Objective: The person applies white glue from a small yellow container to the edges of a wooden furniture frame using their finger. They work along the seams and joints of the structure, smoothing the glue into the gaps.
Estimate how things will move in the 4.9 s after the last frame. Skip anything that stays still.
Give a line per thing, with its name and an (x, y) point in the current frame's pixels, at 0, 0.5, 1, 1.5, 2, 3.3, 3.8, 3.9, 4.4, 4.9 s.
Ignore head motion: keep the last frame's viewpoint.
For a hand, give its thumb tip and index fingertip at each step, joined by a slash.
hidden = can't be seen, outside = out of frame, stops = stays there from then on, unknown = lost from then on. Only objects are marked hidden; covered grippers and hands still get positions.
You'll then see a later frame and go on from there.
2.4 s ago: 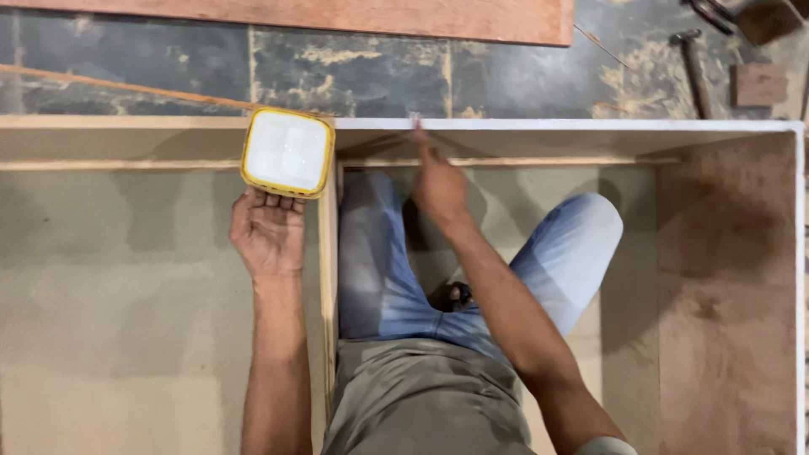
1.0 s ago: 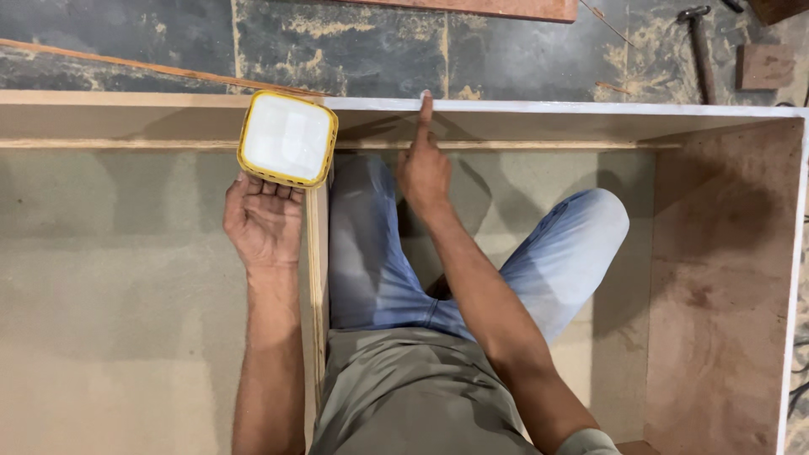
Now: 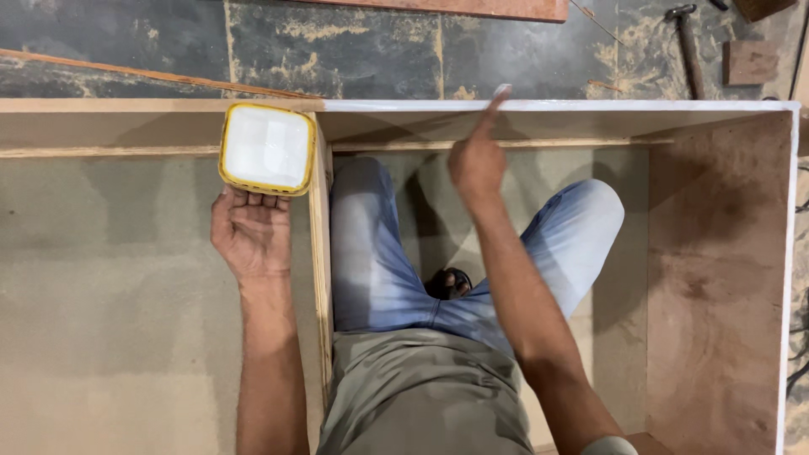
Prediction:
small yellow glue container: (268, 149) (270, 137) (325, 127) (307, 133) (304, 139) (225, 153) (224, 161) stops
left hand: (224, 189)/(241, 173) (222, 181)/(240, 165) (269, 162)/(286, 149) (285, 179)/(268, 163) (293, 178)/(277, 167) (194, 210)/(207, 191) stops
right hand: (464, 144)/(508, 88) (489, 154)/(498, 98) (530, 129)/(565, 75) (408, 179)/(400, 119) (367, 190)/(321, 129) (372, 165)/(329, 127) (352, 169)/(317, 141) (353, 163)/(319, 132) (361, 150)/(323, 106) (366, 159)/(324, 132)

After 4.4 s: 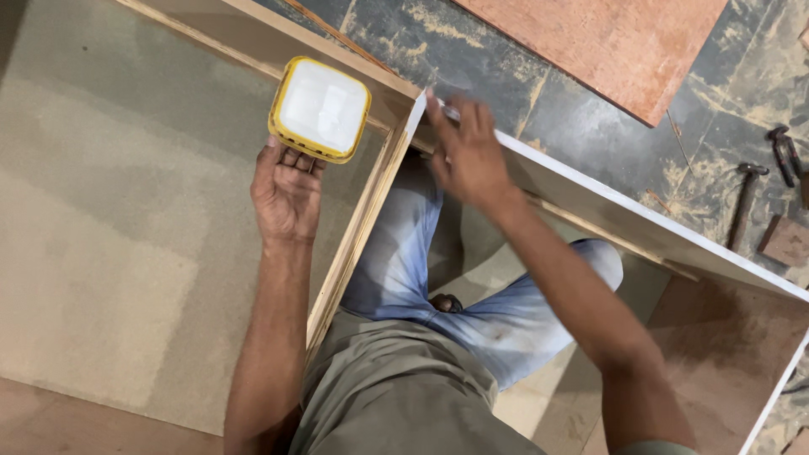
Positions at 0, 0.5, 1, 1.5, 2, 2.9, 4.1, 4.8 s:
left hand: (267, 143)/(285, 129) (271, 143)/(288, 125) (279, 140)/(294, 126) (279, 136)/(294, 121) (284, 136)/(299, 124) (280, 135)/(296, 122) (263, 144)/(280, 129) (273, 142)/(289, 126)
right hand: (439, 157)/(427, 102) (440, 167)/(418, 126) (435, 128)/(426, 83) (429, 159)/(418, 103) (436, 150)/(432, 92) (437, 132)/(449, 81) (426, 182)/(408, 124) (428, 136)/(442, 95)

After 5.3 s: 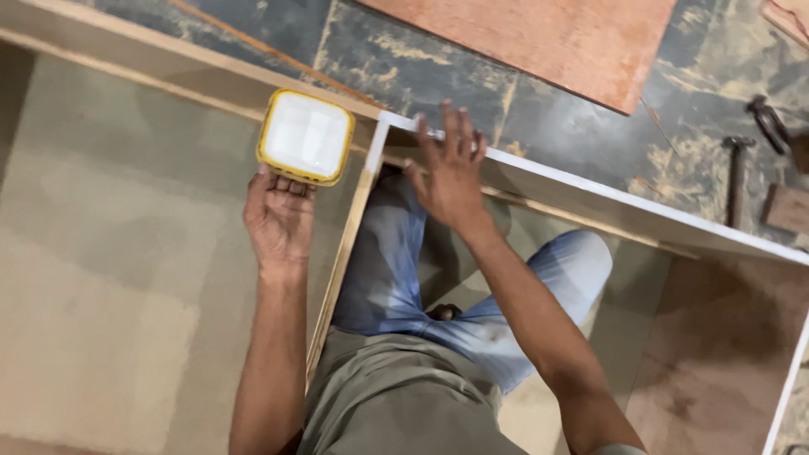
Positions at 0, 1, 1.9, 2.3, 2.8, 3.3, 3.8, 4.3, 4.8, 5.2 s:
small yellow glue container: (305, 136) (602, 288) outside outside outside outside outside outside outside outside
left hand: (259, 170)/(274, 156) (561, 285)/(562, 269) outside outside outside outside outside outside outside outside
right hand: (412, 159)/(427, 116) (615, 381)/(673, 371) outside outside outside outside outside outside outside outside

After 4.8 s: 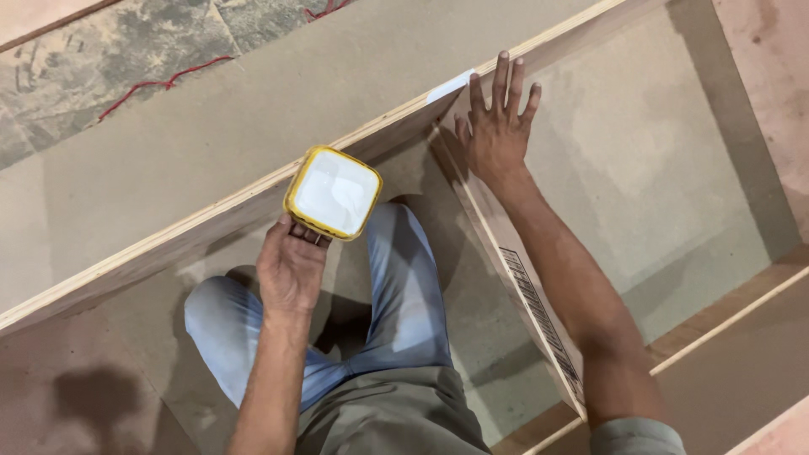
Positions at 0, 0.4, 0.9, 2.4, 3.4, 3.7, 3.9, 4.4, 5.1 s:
small yellow glue container: (334, 192) (338, 185) (326, 187) (254, 214) (237, 221) (239, 226) (243, 225) (252, 222) (255, 218)
left hand: (281, 219)/(302, 201) (284, 211)/(305, 192) (275, 213)/(292, 195) (207, 255)/(223, 232) (189, 266)/(206, 246) (191, 268)/(208, 250) (193, 268)/(209, 247) (204, 267)/(220, 237) (204, 258)/(224, 233)
right hand: (458, 116)/(475, 69) (461, 120)/(474, 78) (431, 122)/(452, 78) (388, 165)/(393, 103) (363, 185)/(358, 128) (360, 176)/(357, 120) (375, 155)/(384, 98) (437, 127)/(455, 74) (398, 158)/(406, 107)

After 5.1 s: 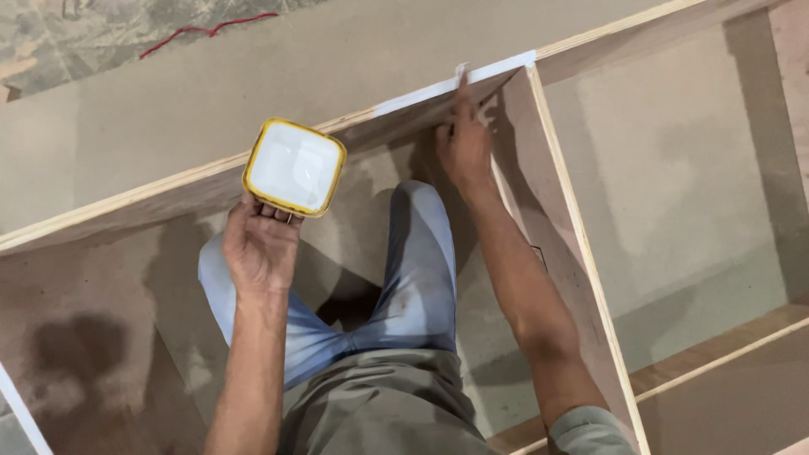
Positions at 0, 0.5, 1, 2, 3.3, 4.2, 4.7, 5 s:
small yellow glue container: (295, 168) (258, 167) (207, 198) (225, 187) (227, 172) (221, 172) (208, 173) (211, 179)
left hand: (241, 200)/(261, 179) (200, 204)/(224, 185) (145, 236)/(169, 222) (167, 222)/(188, 202) (206, 204)/(198, 201) (153, 205)/(189, 186) (137, 213)/(181, 190) (143, 218)/(184, 192)
right hand: (438, 134)/(456, 81) (420, 127)/(427, 67) (387, 177)/(362, 132) (387, 167)/(382, 126) (267, 250)/(241, 172) (368, 145)/(408, 92) (373, 158)/(375, 121) (343, 152)/(338, 112)

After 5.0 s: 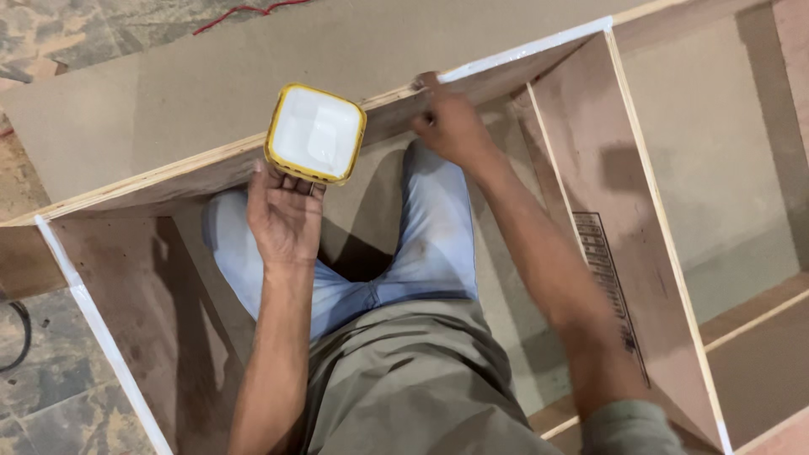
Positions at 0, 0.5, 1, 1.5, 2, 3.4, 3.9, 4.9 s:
small yellow glue container: (316, 133) (317, 128) (310, 131) (288, 138) (272, 145) (257, 152) (262, 149) (237, 158)
left hand: (255, 168)/(284, 148) (260, 157)/(285, 140) (253, 159)/(278, 144) (231, 171)/(257, 155) (214, 183)/(241, 161) (200, 194)/(227, 168) (209, 188)/(233, 163) (215, 203)/(205, 196)
right hand: (416, 120)/(415, 79) (445, 130)/(457, 71) (448, 121)/(477, 63) (401, 157)/(408, 100) (379, 146)/(385, 83) (342, 155)/(338, 95) (362, 154)/(353, 94) (328, 190)/(316, 142)

